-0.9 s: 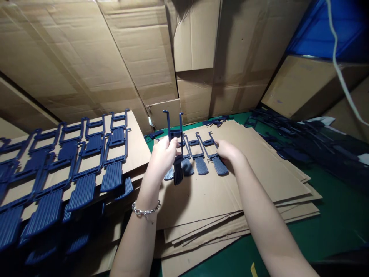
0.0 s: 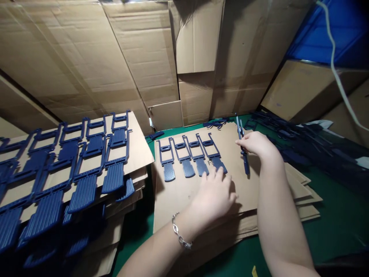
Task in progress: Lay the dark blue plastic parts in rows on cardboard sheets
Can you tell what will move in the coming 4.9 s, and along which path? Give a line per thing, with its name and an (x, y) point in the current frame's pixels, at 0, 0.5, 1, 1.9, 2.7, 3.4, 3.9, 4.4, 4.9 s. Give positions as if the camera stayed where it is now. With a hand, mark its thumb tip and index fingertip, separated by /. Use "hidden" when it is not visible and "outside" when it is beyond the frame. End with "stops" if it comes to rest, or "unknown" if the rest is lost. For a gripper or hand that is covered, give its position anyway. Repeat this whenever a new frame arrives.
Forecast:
dark blue plastic frame with paddle: (243, 146) (232, 150) (222, 147) stops
dark blue plastic frame with paddle: hidden hidden hidden hidden (227, 108) (225, 162) (264, 138) (254, 151) (239, 146)
dark blue plastic frame with paddle: hidden hidden hidden hidden (227, 110) (202, 163) (184, 146) (183, 141) (203, 149)
left hand: (237, 191)/(231, 175) (231, 190)/(220, 169) (228, 193)/(219, 170) (225, 201)/(221, 174) (225, 193)/(223, 170) (182, 135)/(189, 140) (173, 135)/(180, 142) (171, 133)/(175, 143) (192, 141)/(194, 148)
right hand: (235, 142)/(241, 148) (230, 155)/(224, 145) (235, 134)/(231, 127) unknown

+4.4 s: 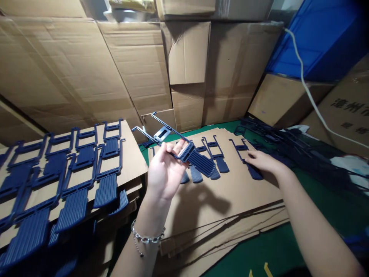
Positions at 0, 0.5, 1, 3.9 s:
dark blue plastic frame with paddle: (245, 156) (231, 151) (230, 148) (230, 148)
dark blue plastic frame with paddle: (178, 148) (197, 155) (213, 161) (160, 215)
left hand: (166, 143)/(170, 153) (186, 149)/(188, 156) (204, 156)/(206, 161) unknown
right hand: (245, 158)/(245, 151) (232, 159)/(231, 152) (224, 159)/(224, 148) (315, 156)/(311, 155)

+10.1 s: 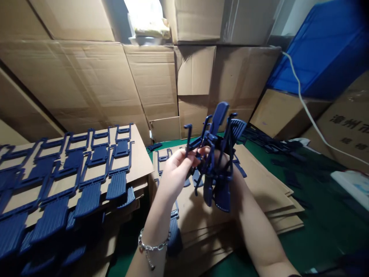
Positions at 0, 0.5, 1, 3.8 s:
bunch of dark blue plastic parts: (216, 158) (202, 149) (191, 157) hidden
left hand: (194, 153)/(196, 155) (218, 171)/(199, 151) (197, 164)/(197, 152) unknown
right hand: (198, 152)/(197, 155) (196, 147)/(194, 145) (197, 163)/(194, 143) (205, 168)/(195, 171)

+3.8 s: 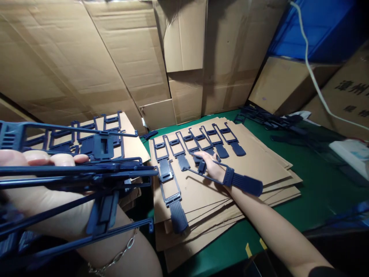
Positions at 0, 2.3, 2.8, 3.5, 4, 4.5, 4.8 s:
bunch of dark blue plastic parts: hidden hidden hidden (164, 156) (70, 161) (70, 171) (77, 168)
dark blue plastic frame with paddle: (222, 174) (196, 190) (190, 191) (186, 201) stops
dark blue plastic frame with paddle: hidden hidden hidden (198, 139) (245, 147) (222, 177) (216, 188)
right hand: (202, 150)/(192, 155) (168, 183)/(163, 166) (168, 164)/(166, 154) (201, 128)/(201, 119) (256, 141)/(259, 142) (225, 189)/(229, 186) (225, 203)/(223, 198)

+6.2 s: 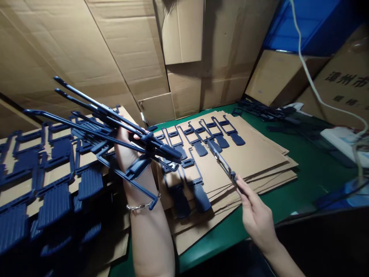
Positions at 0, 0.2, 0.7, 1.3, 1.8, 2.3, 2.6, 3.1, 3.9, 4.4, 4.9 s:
bunch of dark blue plastic parts: (115, 137) (115, 138) (121, 138) (156, 141) (195, 152) (191, 147) (159, 137) (152, 137) (161, 137) (180, 142) (198, 147)
dark blue plastic frame with paddle: (228, 171) (230, 173) (219, 176) (214, 173) (214, 173) (214, 172) (214, 172) (214, 172) (214, 172) hidden hidden
dark blue plastic frame with paddle: hidden hidden hidden hidden (220, 169) (226, 138) (244, 158) (237, 160) (230, 167) hidden hidden
dark blue plastic frame with paddle: hidden hidden hidden hidden hidden hidden hidden hidden hidden (208, 155) (238, 136)
left hand: (128, 118)/(127, 135) (129, 118)/(125, 135) (132, 116)/(132, 124) (165, 119)/(167, 112) (213, 124)/(223, 119) (198, 120)/(202, 119) (161, 120)/(166, 121) (151, 121)/(158, 122) (161, 120)/(166, 121) unknown
right hand: (240, 198)/(235, 181) (246, 193)/(246, 187) (233, 194)/(237, 190) (220, 193)/(228, 171) (236, 195)/(218, 190) (232, 165)/(226, 156) (253, 170)/(246, 167) (251, 174)/(243, 166) (235, 183)/(233, 171) (225, 178)/(221, 158) (241, 171)/(237, 170)

